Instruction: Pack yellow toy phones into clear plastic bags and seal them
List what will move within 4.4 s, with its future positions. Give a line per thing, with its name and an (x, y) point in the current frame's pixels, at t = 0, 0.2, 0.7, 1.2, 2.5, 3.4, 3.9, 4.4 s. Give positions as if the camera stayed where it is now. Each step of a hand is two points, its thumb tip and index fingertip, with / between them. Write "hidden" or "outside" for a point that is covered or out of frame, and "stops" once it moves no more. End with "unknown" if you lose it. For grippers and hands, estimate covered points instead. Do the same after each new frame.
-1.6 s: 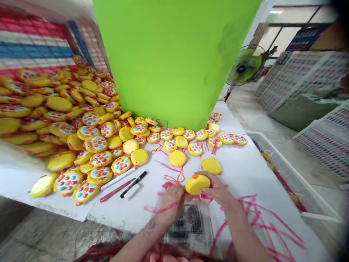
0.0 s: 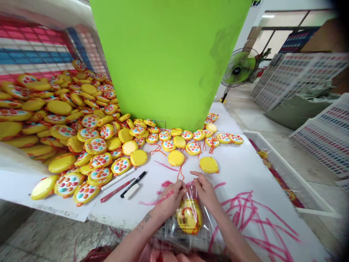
yellow toy phone: (189, 216) (185, 207) (185, 204) (188, 207) (191, 211) (190, 208) (189, 214) (190, 214)
clear plastic bag: (188, 214) (186, 207) (186, 205) (188, 206) (191, 211) (189, 208) (189, 213) (190, 214)
left hand: (185, 189)/(186, 192) (181, 186)/(182, 180) (177, 183)/(171, 173) (180, 185)/(183, 185) (185, 192)/(187, 192) (181, 189)/(184, 188) (183, 190)/(186, 188) (184, 190)/(187, 189)
right hand: (195, 179)/(190, 173) (195, 177)/(191, 171) (198, 176)/(193, 172) (199, 177)/(194, 174) (193, 182)/(189, 178) (199, 179)/(196, 175) (177, 187)/(168, 178) (179, 183)/(171, 175)

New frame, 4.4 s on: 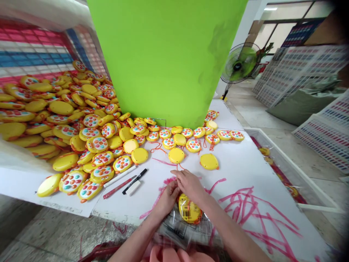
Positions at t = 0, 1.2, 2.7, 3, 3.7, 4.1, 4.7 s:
left hand: (183, 186)/(187, 185) (182, 187)/(183, 190) (178, 189)/(184, 191) (179, 187)/(186, 193) (183, 191)/(185, 190) stops
right hand: (179, 180)/(171, 172) (199, 183)/(193, 177) (208, 182)/(207, 182) (203, 181)/(200, 183) (200, 201)/(193, 190) (203, 194)/(196, 193) (205, 194)/(199, 194)

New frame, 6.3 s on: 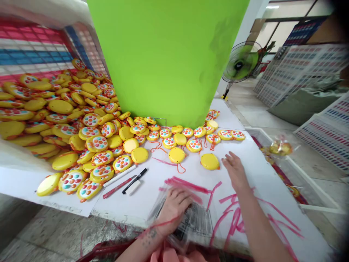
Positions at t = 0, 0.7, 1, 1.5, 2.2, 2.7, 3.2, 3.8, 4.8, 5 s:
yellow toy phone: (209, 162) (209, 167) (208, 167) (206, 172) (196, 173) (191, 182) (187, 192) (187, 190) (190, 210) (189, 206)
clear plastic bag: (188, 215) (188, 215) (188, 215) (188, 214) (188, 215) (188, 215) (187, 212) (188, 208) stops
left hand: (187, 202)/(193, 199) (185, 188)/(184, 187) (186, 185)/(185, 186) (187, 187)/(185, 176) (188, 189)/(189, 187) (188, 188)/(187, 185) (189, 189)/(188, 188) (188, 188)/(187, 189) (186, 186)/(186, 182) (176, 178)/(171, 167)
right hand: (223, 159)/(229, 152) (207, 169)/(212, 157) (207, 169)/(212, 157) (210, 167)/(208, 160) (201, 168)/(201, 163) (194, 177)/(192, 172) (188, 178)/(184, 176) (195, 186)/(192, 180) (200, 177)/(201, 172) (203, 177)/(205, 173)

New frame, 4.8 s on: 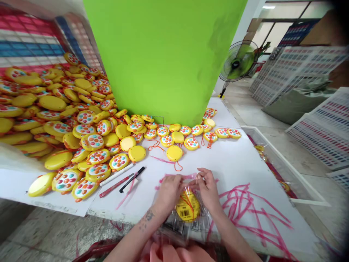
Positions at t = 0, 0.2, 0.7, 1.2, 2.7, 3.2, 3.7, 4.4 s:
yellow toy phone: (188, 207) (187, 203) (187, 199) (188, 201) (188, 205) (189, 204) stops
pink adhesive backing strip: hidden hidden hidden (188, 182) (212, 177) (222, 184) hidden hidden
left hand: (184, 184)/(183, 180) (174, 176)/(169, 165) (179, 179)/(182, 181) (184, 182)/(188, 177) (179, 182)/(181, 184) (179, 182)/(180, 183) (181, 185)/(181, 187) (175, 188)/(178, 187)
right hand: (197, 174)/(199, 170) (200, 174)/(202, 170) (201, 175)/(200, 168) (189, 181)/(182, 173) (226, 175)/(222, 173) (235, 175)/(232, 171) (194, 182)/(192, 178) (204, 187)/(206, 186)

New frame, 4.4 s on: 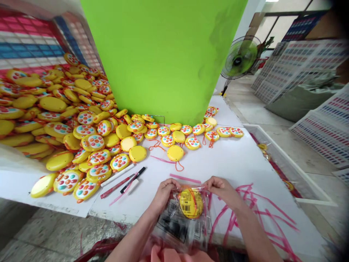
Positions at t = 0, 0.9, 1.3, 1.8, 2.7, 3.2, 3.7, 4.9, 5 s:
right hand: (207, 187)/(208, 187) (202, 185)/(211, 193) (207, 197)/(207, 194) (205, 195)/(208, 195) (205, 179)/(202, 180) (202, 179)/(200, 188) (202, 179)/(199, 186) (173, 155)/(177, 144) (178, 155)/(181, 147)

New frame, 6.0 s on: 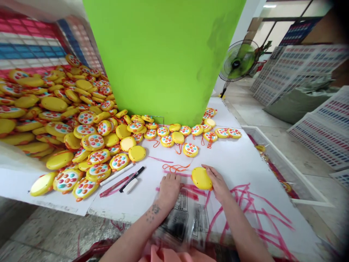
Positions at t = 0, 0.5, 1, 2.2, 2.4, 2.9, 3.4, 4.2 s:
yellow toy phone: (202, 178) (202, 177) (203, 179) (189, 190) (187, 197) (188, 192) (184, 196) (184, 204)
clear plastic bag: (186, 214) (186, 214) (185, 212) (186, 217) (185, 217) (186, 213) (184, 211) (185, 205)
left hand: (182, 185)/(180, 181) (181, 182)/(179, 178) (182, 186)/(180, 173) (188, 192)/(185, 191) (186, 191)/(184, 190) (184, 189)/(185, 190) (184, 196)/(184, 197) (176, 184)/(176, 176)
right hand: (208, 168)/(203, 166) (208, 169)/(203, 166) (208, 171)/(204, 168) (186, 175)/(180, 174) (184, 180)/(177, 179) (197, 187)/(193, 184) (193, 195)/(190, 187) (199, 179)/(200, 177)

